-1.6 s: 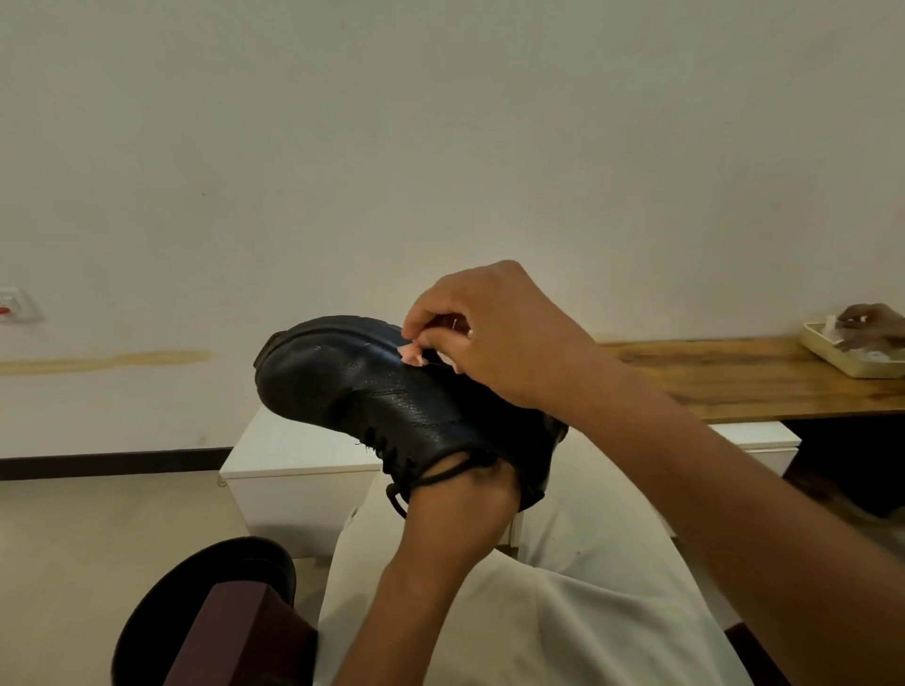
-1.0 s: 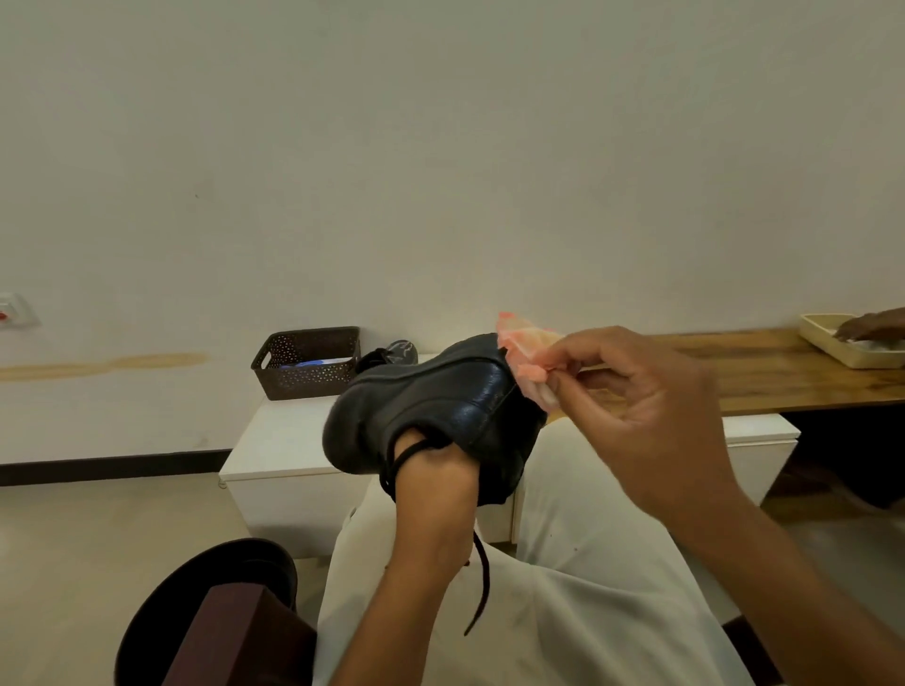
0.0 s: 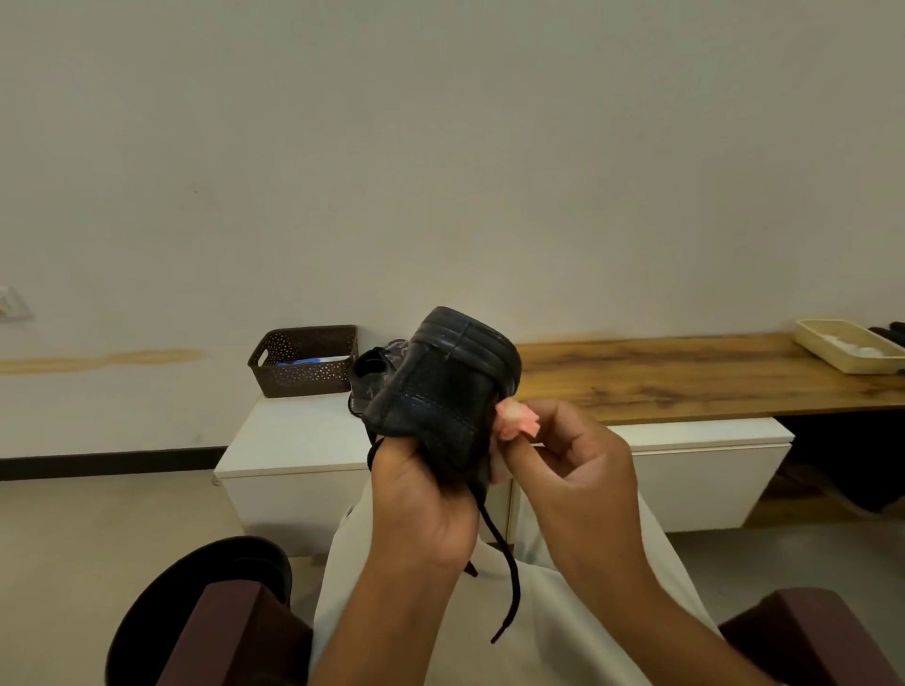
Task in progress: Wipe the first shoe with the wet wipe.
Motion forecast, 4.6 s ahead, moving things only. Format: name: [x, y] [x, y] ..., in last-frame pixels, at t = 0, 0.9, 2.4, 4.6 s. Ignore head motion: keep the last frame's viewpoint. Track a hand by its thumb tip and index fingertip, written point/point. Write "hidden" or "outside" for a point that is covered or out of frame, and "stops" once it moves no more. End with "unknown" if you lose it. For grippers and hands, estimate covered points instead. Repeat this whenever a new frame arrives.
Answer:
black leather lace-up shoe: [443, 392] [405, 404] hidden [398, 436]
pink-stained wet wipe: [515, 420] [509, 437] [427, 378] [373, 390]
left hand: [428, 397]/[455, 366] [376, 385]/[424, 354] unknown
right hand: [508, 428]/[501, 422] [507, 448]/[513, 437] [433, 350]/[422, 341] [408, 376]/[394, 383]

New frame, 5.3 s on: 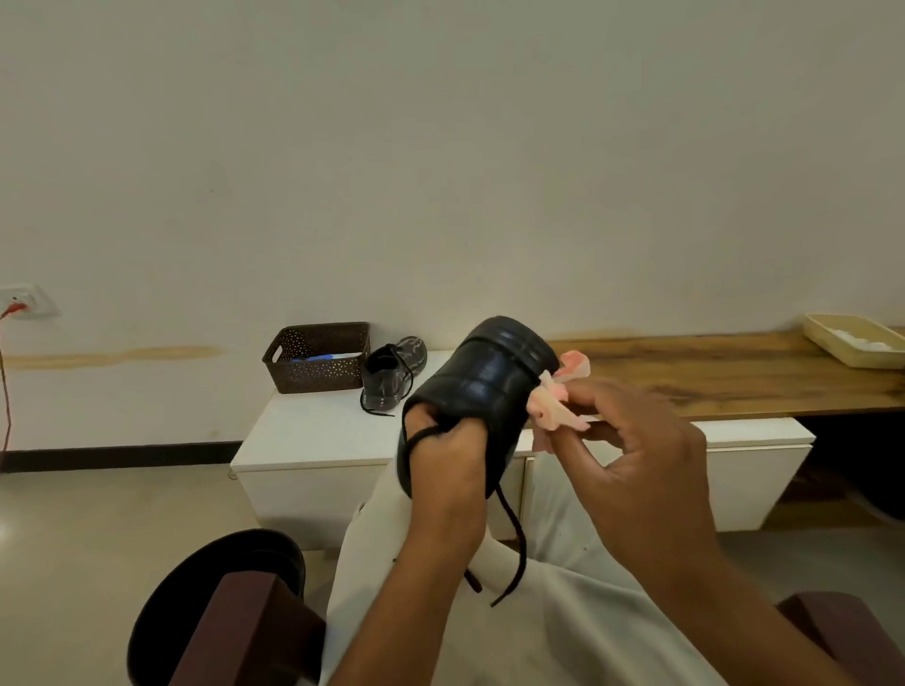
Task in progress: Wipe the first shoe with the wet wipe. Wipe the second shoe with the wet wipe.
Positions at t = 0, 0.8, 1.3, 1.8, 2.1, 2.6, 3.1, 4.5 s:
black leather lace-up shoe: [478, 389] [429, 366] [428, 368] [414, 376] [404, 353] [439, 362] [466, 384] [481, 364]
pink-stained wet wipe: [557, 397] [533, 409] [560, 418] [576, 394] [554, 374] [516, 344] [500, 327] [496, 306]
left hand: [490, 397]/[464, 365] [382, 332]/[424, 308] [391, 333]/[432, 322] [444, 371]/[439, 366] [461, 365]/[462, 368] [433, 404]/[438, 398] [457, 399]/[459, 400] [473, 360]/[474, 356]
right hand: [544, 418]/[552, 389] [531, 425]/[537, 407] [567, 440]/[569, 421] [585, 402]/[593, 381] [561, 375]/[564, 358] [521, 342]/[520, 332] [503, 325]/[503, 320] [499, 302]/[499, 297]

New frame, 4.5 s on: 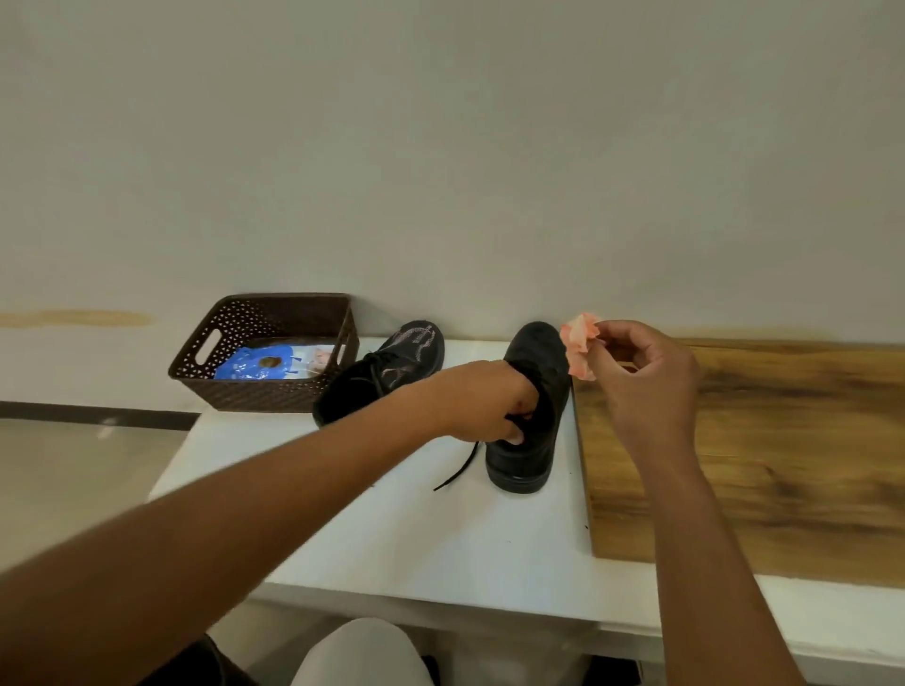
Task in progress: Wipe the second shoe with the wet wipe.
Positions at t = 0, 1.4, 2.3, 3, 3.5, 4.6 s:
black leather lace-up shoe: [533, 403] [524, 435] [524, 435] [524, 435] [524, 435] hidden
black lace-up shoe with pink marks: [385, 369] [409, 388] [424, 377] [418, 475] outside outside
pink-stained wet wipe: [580, 344] [425, 353] [466, 365] hidden hidden hidden
left hand: [517, 435]/[519, 421] [374, 353]/[385, 358] [394, 373]/[408, 362] unknown
right hand: [586, 331]/[591, 325] [434, 348]/[431, 336] [476, 358]/[475, 352] unknown

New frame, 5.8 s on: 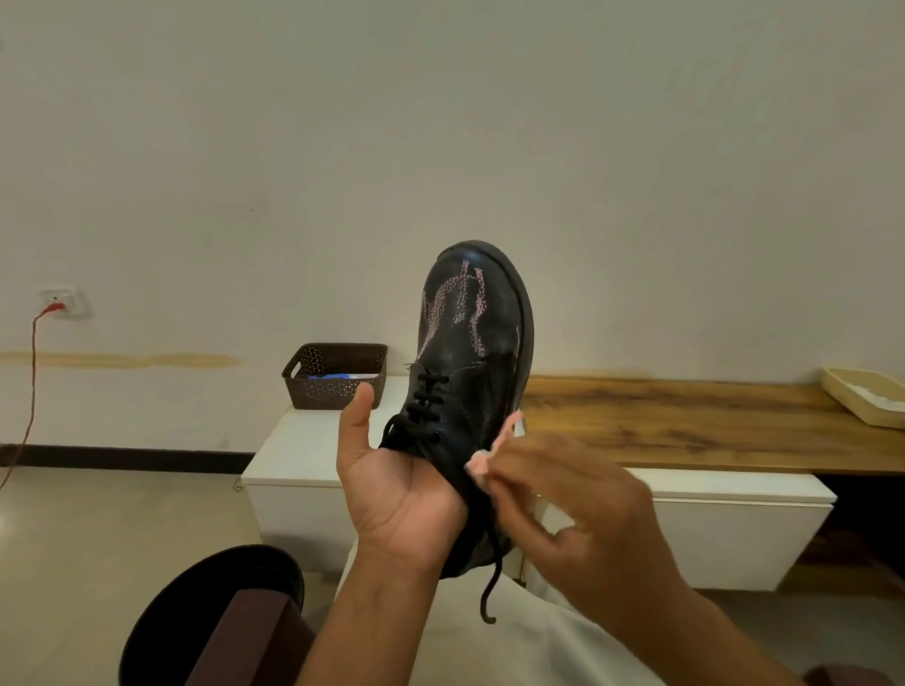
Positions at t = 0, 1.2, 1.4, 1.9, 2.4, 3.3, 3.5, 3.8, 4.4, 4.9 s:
black lace-up shoe with pink marks: [467, 389] [489, 421] [483, 420] [487, 404] [494, 412] [486, 402] [492, 410] [479, 419] [498, 419] [511, 416]
pink-stained wet wipe: [491, 454] [535, 327] [519, 450] [543, 336] [537, 366] [513, 363] [574, 313] [516, 370] [559, 378] [569, 370]
left hand: [391, 382]/[461, 361] [412, 398]/[482, 382] [408, 398]/[480, 386] [425, 398]/[487, 376] [436, 399]/[500, 380] [446, 405]/[494, 382] [498, 419]/[507, 377] [488, 416]/[516, 381] [466, 406]/[514, 379] [437, 404]/[508, 389]
right hand: [501, 470]/[487, 454] [544, 331]/[546, 330] [526, 469]/[528, 454] [554, 347]/[557, 335] [552, 371]/[548, 365] [533, 363]/[523, 341] [584, 314]/[580, 309] [535, 358]/[527, 356] [573, 379]/[569, 369] [580, 372]/[580, 367]

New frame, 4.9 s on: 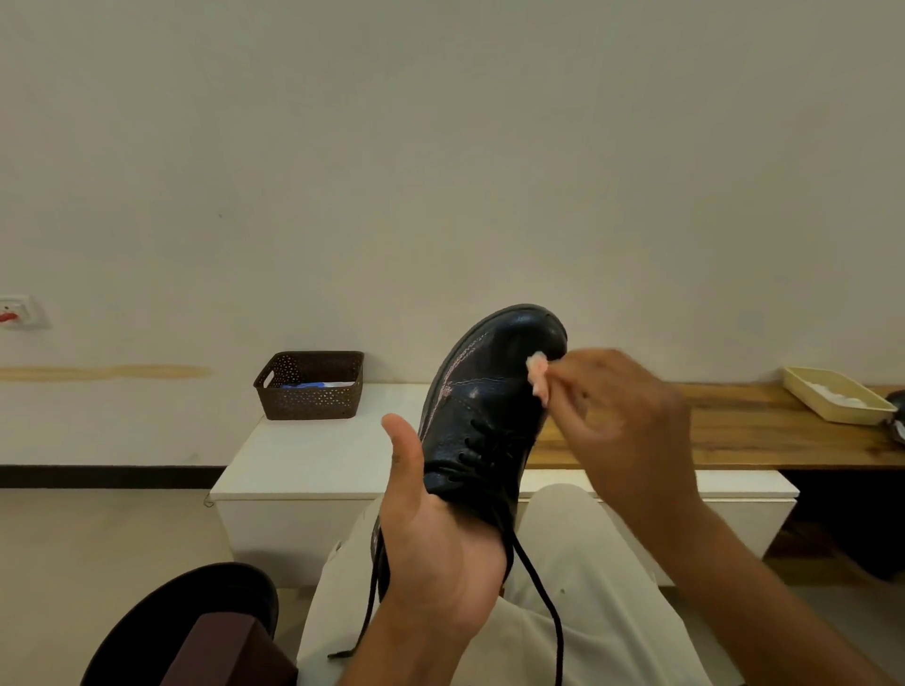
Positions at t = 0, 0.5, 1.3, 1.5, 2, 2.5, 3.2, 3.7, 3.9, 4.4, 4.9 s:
black lace-up shoe with pink marks: [481, 424] [455, 431] [442, 472] [456, 483] [455, 502] [459, 505] [468, 495] [480, 483] [491, 455] [497, 457] [482, 470]
pink-stained wet wipe: [539, 376] [563, 333] [512, 374] [526, 332] [503, 380] [503, 375] [558, 370] [554, 389] [532, 440] [545, 419] [562, 378]
left hand: [405, 415]/[479, 396] [512, 465]/[524, 405] [606, 509]/[531, 401] [625, 531]/[560, 436] [638, 548]/[588, 424] [638, 550]/[576, 426] [638, 562]/[596, 438] [632, 552]/[607, 428] [588, 534]/[595, 439] [573, 528]/[582, 421] [588, 554]/[566, 441]
right hand: [549, 379]/[549, 373] [571, 331]/[568, 328] [534, 370]/[516, 361] [544, 327]/[529, 331] [532, 367]/[509, 366] [529, 408]/[509, 421] [590, 383]/[565, 369] [582, 401]/[559, 389] [554, 457]/[530, 452] [580, 426]/[564, 415] [597, 394]/[576, 378]

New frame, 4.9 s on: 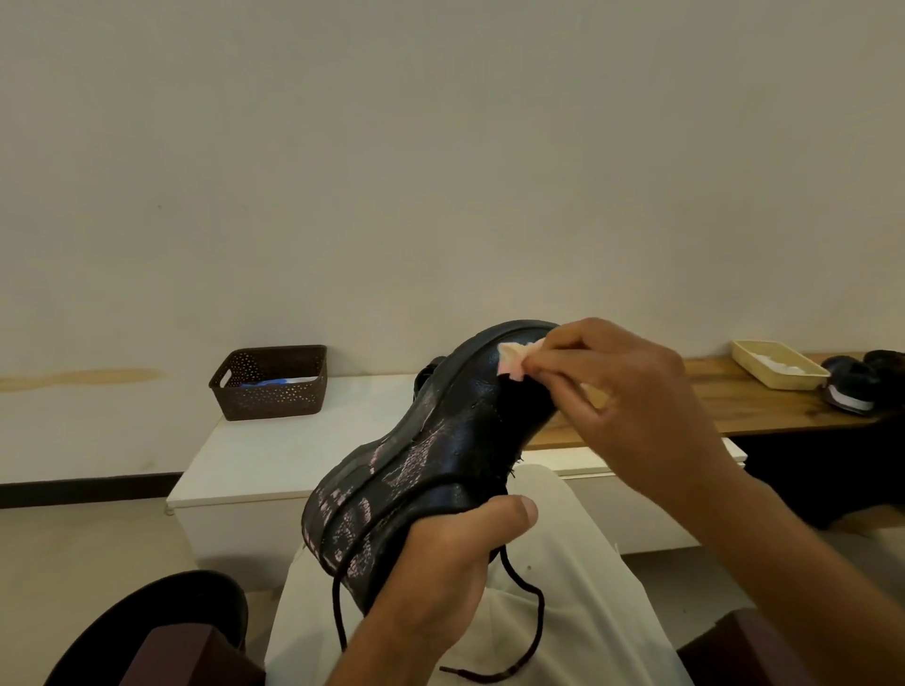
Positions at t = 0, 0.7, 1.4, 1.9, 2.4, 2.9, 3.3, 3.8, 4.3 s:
black lace-up shoe with pink marks: [436, 455] [413, 500] [426, 505] [420, 497] [411, 492] [431, 483] [443, 462] [446, 451] [419, 521]
pink-stained wet wipe: [516, 359] [424, 414] [487, 395] [448, 436] [433, 486] [473, 462] [478, 416] [497, 435] [416, 427]
left hand: [542, 530]/[519, 421] [567, 519]/[539, 462] [569, 521]/[535, 468] [568, 544]/[550, 500] [562, 555]/[549, 498] [587, 609]/[563, 483] [520, 549]/[529, 430] [519, 538]/[533, 441] [543, 534]/[533, 528]
right hand: [551, 373]/[529, 358] [462, 436]/[428, 430] [514, 416]/[488, 409] [483, 475]/[436, 477] [486, 513]/[435, 522] [515, 470]/[474, 467] [513, 450]/[486, 439] [526, 454]/[505, 441] [441, 441]/[419, 428]

